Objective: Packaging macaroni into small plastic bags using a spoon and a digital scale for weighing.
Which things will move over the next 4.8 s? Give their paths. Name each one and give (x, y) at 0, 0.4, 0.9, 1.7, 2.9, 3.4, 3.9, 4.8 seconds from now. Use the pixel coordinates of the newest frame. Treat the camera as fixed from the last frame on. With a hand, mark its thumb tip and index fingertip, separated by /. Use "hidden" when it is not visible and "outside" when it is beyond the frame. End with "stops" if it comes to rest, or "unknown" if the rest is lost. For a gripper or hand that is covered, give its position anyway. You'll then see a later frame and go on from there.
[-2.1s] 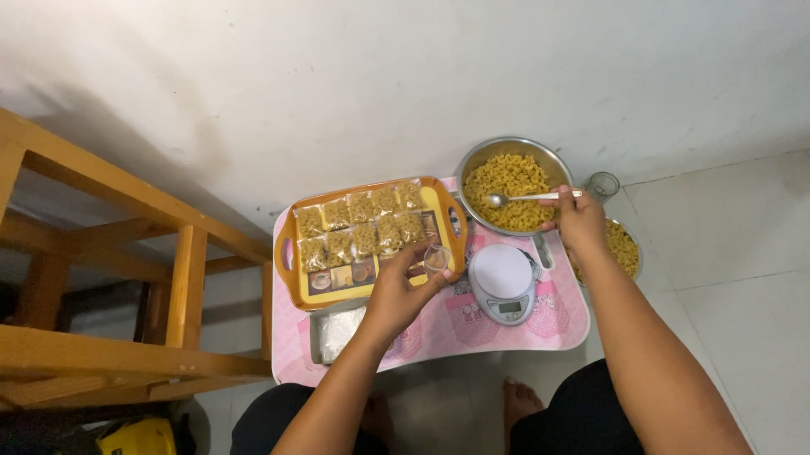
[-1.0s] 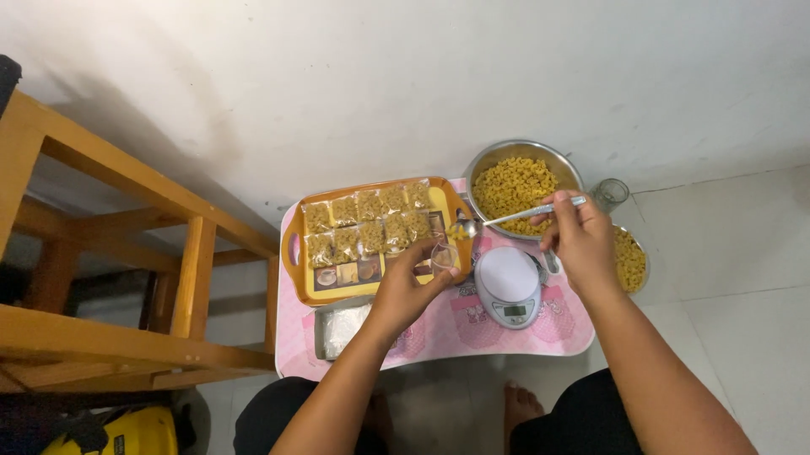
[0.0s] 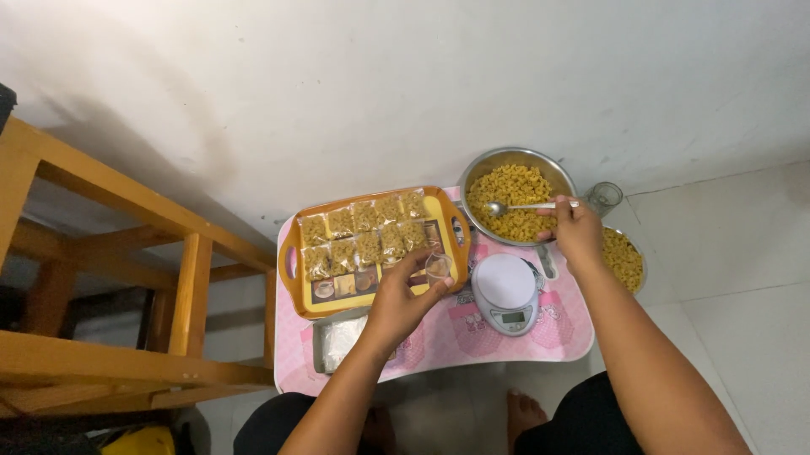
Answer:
long metal spoon: (529, 206) (526, 207) (520, 208) (500, 227) (531, 210) (532, 208) (526, 210) (525, 209)
right hand: (562, 199)/(548, 202) (568, 198)/(555, 201) (557, 198)/(545, 204) (545, 205)/(529, 211) (570, 200)/(556, 205) (570, 198)/(556, 205) (561, 199)/(551, 204) (561, 198)/(549, 204)

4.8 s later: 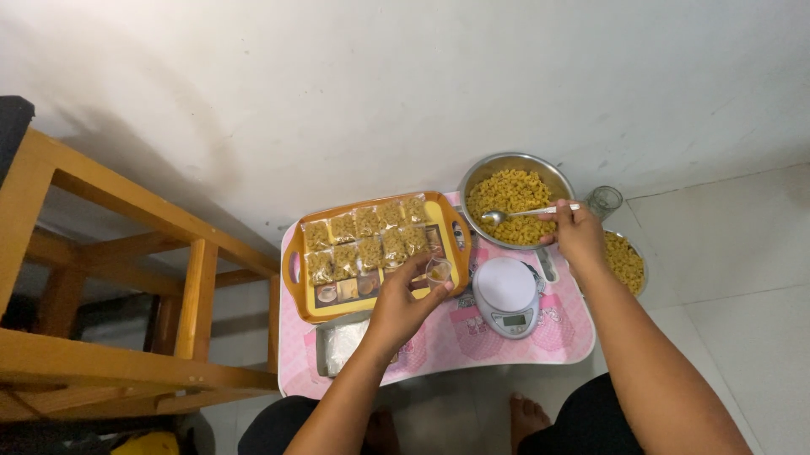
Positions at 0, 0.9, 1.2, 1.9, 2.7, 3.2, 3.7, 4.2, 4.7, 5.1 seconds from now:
long metal spoon: (526, 212) (527, 215) (525, 214) (500, 227) (528, 213) (533, 211) (524, 209) (497, 234) (529, 210) (528, 211)
right hand: (562, 201)/(550, 206) (562, 205)/(549, 211) (566, 203)/(553, 209) (542, 206)/(526, 212) (559, 206)/(547, 210) (571, 203)/(559, 207) (571, 195)/(555, 201) (530, 221)/(519, 227) (553, 205)/(543, 210) (567, 203)/(555, 208)

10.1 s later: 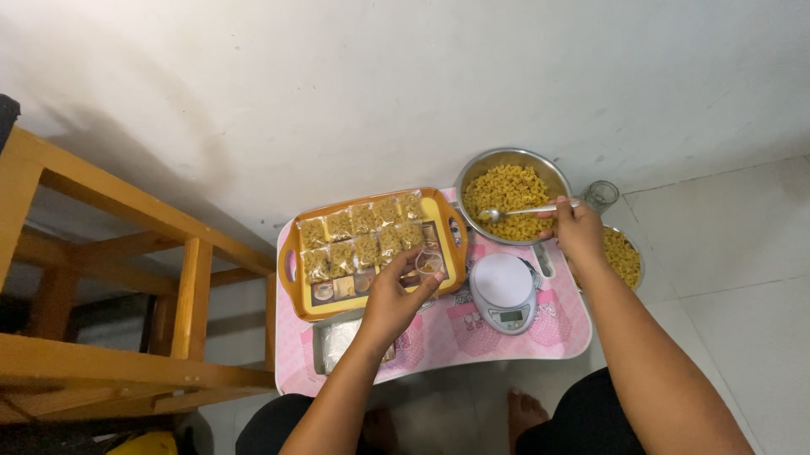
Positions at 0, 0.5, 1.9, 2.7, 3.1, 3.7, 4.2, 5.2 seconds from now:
long metal spoon: (525, 211) (530, 203) (523, 209) (526, 206) (509, 220) (519, 201) (521, 212) (495, 230)
right hand: (562, 199)/(548, 204) (574, 194)/(559, 197) (553, 204)/(541, 208) (567, 197)/(555, 202) (552, 201)/(537, 208) (554, 197)/(541, 199) (553, 204)/(542, 207) (540, 209)/(522, 214)

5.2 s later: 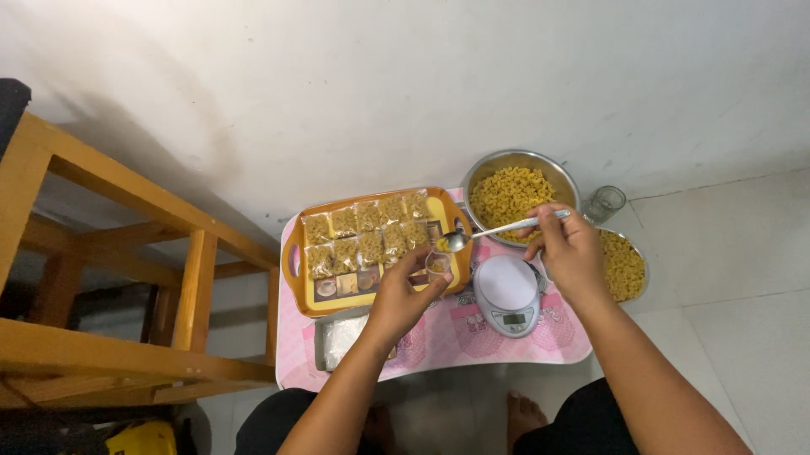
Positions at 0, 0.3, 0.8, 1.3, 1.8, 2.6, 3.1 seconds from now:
long metal spoon: (502, 229) (505, 223) (529, 206) (526, 210) (530, 204) (511, 211) (527, 209)
right hand: (549, 208)/(530, 213) (546, 211)/(529, 216) (555, 201)/(546, 206) (563, 203)/(551, 208) (574, 197)/(559, 201) (554, 204)/(538, 205) (558, 207)/(546, 209)

